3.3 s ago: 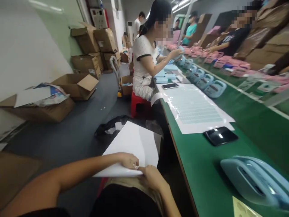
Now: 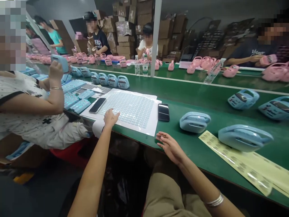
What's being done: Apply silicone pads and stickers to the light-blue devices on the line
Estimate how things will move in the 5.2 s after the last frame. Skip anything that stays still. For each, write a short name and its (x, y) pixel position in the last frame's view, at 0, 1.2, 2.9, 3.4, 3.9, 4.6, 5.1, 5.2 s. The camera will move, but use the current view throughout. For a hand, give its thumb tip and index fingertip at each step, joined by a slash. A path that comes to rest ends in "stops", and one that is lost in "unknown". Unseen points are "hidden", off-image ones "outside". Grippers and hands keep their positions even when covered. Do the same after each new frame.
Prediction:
sheet of light-blue silicone pads: (130, 110) (130, 107) hidden (155, 132) (179, 141) (193, 151) (223, 139) (223, 139)
light-blue Mickey device: (195, 122) (195, 122) (190, 120) (215, 96) (223, 103) (186, 102) (186, 108) (187, 105)
left hand: (119, 113)/(114, 109) (148, 126)/(145, 121) unknown
right hand: (160, 137)/(159, 134) (155, 108)/(157, 107) (203, 118)/(199, 112) (228, 88)/(225, 88) (238, 92)/(236, 92) (189, 95)/(188, 94) (197, 92)/(197, 91) (199, 88)/(195, 88)

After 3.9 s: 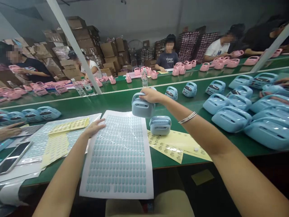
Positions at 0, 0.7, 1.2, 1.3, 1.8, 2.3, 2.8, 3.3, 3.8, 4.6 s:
sheet of light-blue silicone pads: (118, 156) (133, 160) (124, 146) stops
light-blue Mickey device: (143, 105) (126, 112) (120, 119) (118, 118) (121, 120) (167, 139) (185, 125) stops
left hand: (107, 124)/(105, 120) (127, 146)/(123, 136) (122, 129)/(110, 118) (117, 123)/(112, 113) (110, 121)/(123, 117) (151, 136)/(162, 126) (173, 124)/(186, 122) stops
right hand: (139, 97)/(140, 97) (119, 108)/(121, 106) (113, 106)/(111, 106) (112, 103)/(109, 104) (146, 103)/(144, 102) (201, 145)/(198, 145) (196, 147)/(199, 149) (197, 146)/(199, 148) (196, 149)/(198, 151) (199, 147)/(200, 149)

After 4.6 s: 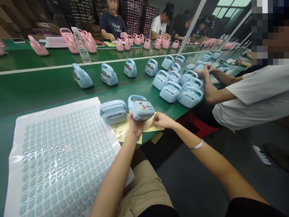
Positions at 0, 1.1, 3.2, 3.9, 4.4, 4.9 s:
light-blue Mickey device: (141, 108) (141, 102) outside stops
light-blue Mickey device: (82, 76) (82, 76) (82, 76) (64, 73) outside hidden
left hand: (129, 109)/(140, 105) (128, 100)/(146, 98) (33, 84)/(11, 78) (65, 74)/(51, 67) outside outside
right hand: (153, 125)/(154, 126) (150, 108)/(152, 110) (156, 115)/(159, 118) (156, 116)/(158, 117) unknown

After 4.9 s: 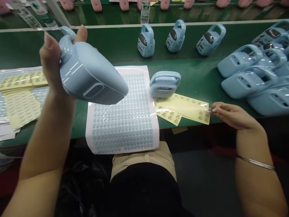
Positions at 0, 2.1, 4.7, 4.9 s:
light-blue Mickey device: (90, 72) hidden (77, 80) (77, 80)

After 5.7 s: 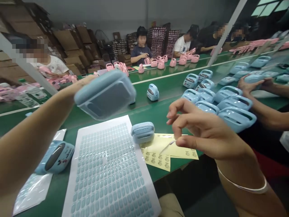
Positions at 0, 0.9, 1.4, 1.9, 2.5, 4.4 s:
light-blue Mickey device: (106, 95) (132, 126) (131, 127) (135, 102) (140, 108) (138, 108)
light-blue Mickey device: (137, 96) (137, 96) (137, 96) (137, 96) (137, 96) (104, 94)
small sticker: (168, 146) (148, 161) (155, 147) hidden hidden hidden
left hand: (106, 84)/(107, 88) (131, 107)/(133, 111) (131, 108)/(132, 111) (137, 94)/(134, 88) (140, 102)/(135, 99) (101, 83)/(99, 80)
right hand: (173, 142)/(176, 142) (154, 157)/(161, 160) (161, 141)/(163, 146) (188, 148)/(192, 149) (189, 152)/(193, 153) (195, 146)/(198, 150)

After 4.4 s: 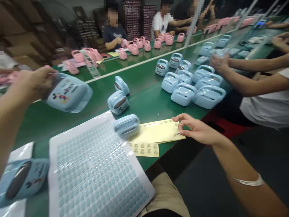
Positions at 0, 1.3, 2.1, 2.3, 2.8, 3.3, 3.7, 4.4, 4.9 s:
light-blue Mickey device: (69, 93) (115, 113) (151, 102) (155, 101) (151, 101) stops
left hand: (60, 78)/(59, 75) (107, 89)/(109, 91) (159, 97)/(159, 95) (159, 96)/(161, 93) (172, 133)/(174, 126) (172, 133)/(171, 128) stops
right hand: (178, 132)/(181, 134) (170, 116)/(172, 117) (176, 123)/(177, 125) (176, 124)/(177, 126) (176, 127)/(179, 129) (175, 125)/(177, 125) (176, 125)/(178, 126) (176, 124)/(178, 126) (176, 129)/(179, 130)

